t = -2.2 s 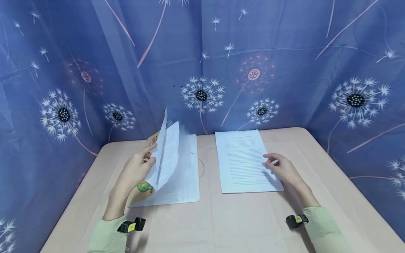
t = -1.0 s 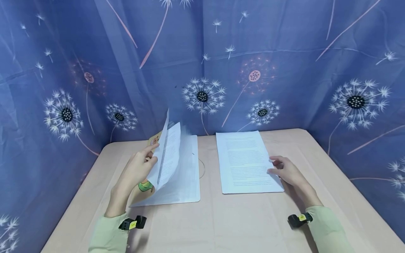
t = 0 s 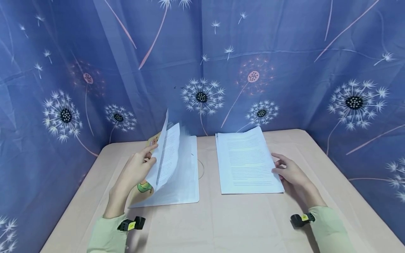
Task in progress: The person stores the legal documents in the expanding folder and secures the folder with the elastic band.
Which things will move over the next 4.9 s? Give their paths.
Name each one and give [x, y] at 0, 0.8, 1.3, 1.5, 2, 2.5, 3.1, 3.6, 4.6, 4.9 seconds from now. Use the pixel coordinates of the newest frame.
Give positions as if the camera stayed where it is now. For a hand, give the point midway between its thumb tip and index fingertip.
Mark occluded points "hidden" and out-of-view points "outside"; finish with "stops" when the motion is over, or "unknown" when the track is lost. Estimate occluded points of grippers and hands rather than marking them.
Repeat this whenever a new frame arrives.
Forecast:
printed white document: [247, 161] [248, 162] [250, 158] [250, 155] [248, 149] [246, 144] [240, 141] [231, 142] [213, 143] [209, 145]
right hand: [275, 161] [277, 160] [277, 159] [278, 157] [276, 152] [274, 148] [268, 143] [260, 142] [241, 141] [237, 144]

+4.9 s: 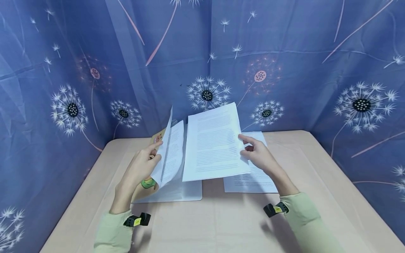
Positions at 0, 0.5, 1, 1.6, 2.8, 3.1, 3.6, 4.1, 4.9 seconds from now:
printed white document: [214, 143] [208, 147] [202, 150] [199, 152] [193, 154] [191, 156] [189, 157] [187, 160] [183, 172]
right hand: [242, 143] [234, 146] [228, 147] [224, 150] [208, 153] [205, 154] [199, 157] [193, 159] [185, 162]

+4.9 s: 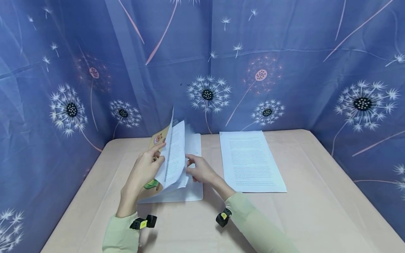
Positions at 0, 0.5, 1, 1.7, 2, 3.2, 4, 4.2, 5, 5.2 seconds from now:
printed white document: [184, 172] [185, 166] stops
right hand: [186, 161] [193, 158] [206, 163] [228, 161] [236, 161] [261, 159] [269, 159] [270, 160] [275, 164] [276, 162]

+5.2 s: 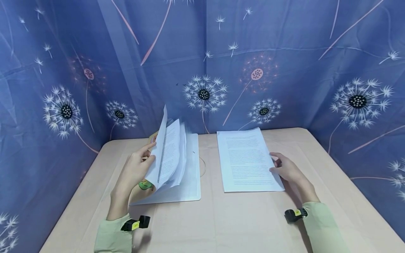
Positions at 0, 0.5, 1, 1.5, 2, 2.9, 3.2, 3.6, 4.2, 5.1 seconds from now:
printed white document: [247, 159] [249, 158] [252, 157] [253, 157] [256, 161] [255, 148] [254, 146] [250, 144] [241, 143] [225, 141]
right hand: [273, 161] [276, 159] [278, 156] [278, 155] [282, 157] [284, 150] [283, 149] [278, 149] [270, 144] [253, 141]

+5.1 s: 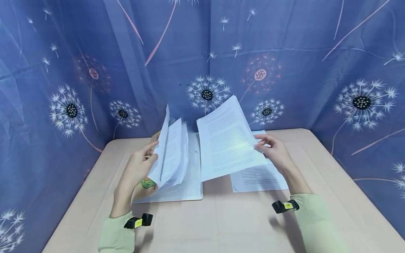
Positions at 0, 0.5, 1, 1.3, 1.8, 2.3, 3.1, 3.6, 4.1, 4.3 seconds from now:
printed white document: [228, 141] [220, 142] [210, 144] [208, 145] [204, 147] [203, 148] [197, 153] [194, 155] [191, 156] [190, 157]
right hand: [256, 141] [247, 142] [238, 144] [234, 145] [230, 148] [228, 150] [215, 155] [208, 157] [201, 160] [198, 161]

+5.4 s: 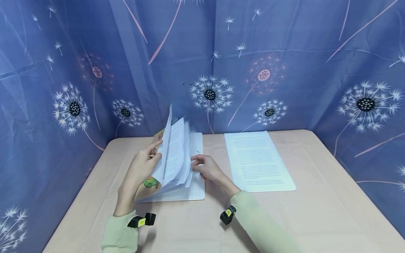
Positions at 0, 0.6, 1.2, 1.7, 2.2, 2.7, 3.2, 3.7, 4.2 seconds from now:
right hand: [192, 164] [196, 164] [210, 163] [221, 162] [233, 161] [246, 159] [256, 159] [263, 160] [270, 158]

